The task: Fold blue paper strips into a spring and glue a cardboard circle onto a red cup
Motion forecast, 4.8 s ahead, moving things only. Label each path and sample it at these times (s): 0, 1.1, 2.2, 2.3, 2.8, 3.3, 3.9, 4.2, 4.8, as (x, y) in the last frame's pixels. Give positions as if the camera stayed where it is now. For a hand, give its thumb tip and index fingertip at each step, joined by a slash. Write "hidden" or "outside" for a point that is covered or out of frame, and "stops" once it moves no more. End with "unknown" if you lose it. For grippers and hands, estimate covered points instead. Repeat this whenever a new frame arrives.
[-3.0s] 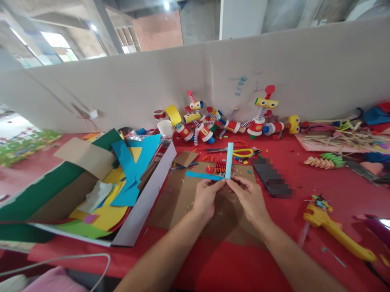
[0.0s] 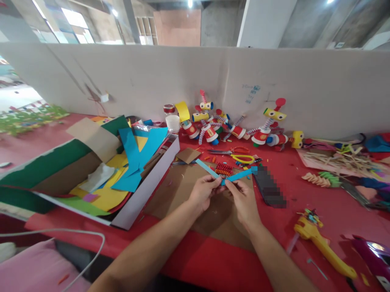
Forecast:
two-tone blue folded paper strips: (223, 180) (223, 182) (224, 179) (224, 179) (226, 179) (228, 184) (232, 180) stops
left hand: (224, 178)/(222, 180) (226, 183)/(222, 179) (227, 181)/(222, 179) (226, 180)/(223, 177) (227, 180)/(226, 177) (235, 189)/(235, 179) (230, 181)/(231, 178) stops
right hand: (227, 181)/(224, 182) (226, 187)/(222, 185) (226, 182)/(224, 179) (226, 181)/(225, 174) (225, 182)/(220, 176) (228, 186)/(223, 178) (231, 180)/(227, 178) (231, 179)/(229, 176) (232, 179)/(229, 182)

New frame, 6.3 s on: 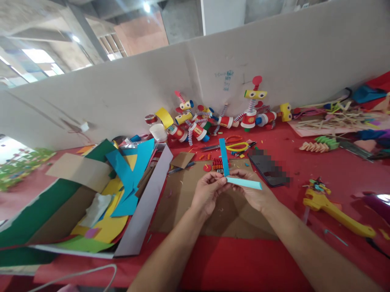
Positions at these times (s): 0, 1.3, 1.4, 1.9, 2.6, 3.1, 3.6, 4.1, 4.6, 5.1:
two-tone blue folded paper strips: (227, 177) (226, 175) (227, 175) (226, 176) (223, 176) (209, 170) (218, 176) (222, 174) (223, 175) (226, 174)
left hand: (226, 179)/(221, 178) (227, 178)/(224, 173) (228, 178)/(227, 175) (229, 179)/(228, 176) (228, 178)/(229, 176) (213, 169)/(212, 173) (222, 176)/(219, 177) (224, 177)/(224, 175) (223, 177)/(223, 176) (227, 179)/(226, 175)
right hand: (228, 179)/(227, 177) (228, 174)/(224, 176) (228, 175)/(225, 177) (227, 175)/(228, 179) (225, 176)/(221, 177) (238, 165)/(236, 165) (221, 180)/(220, 175) (226, 177)/(221, 174) (226, 176)/(223, 172) (227, 174)/(225, 172)

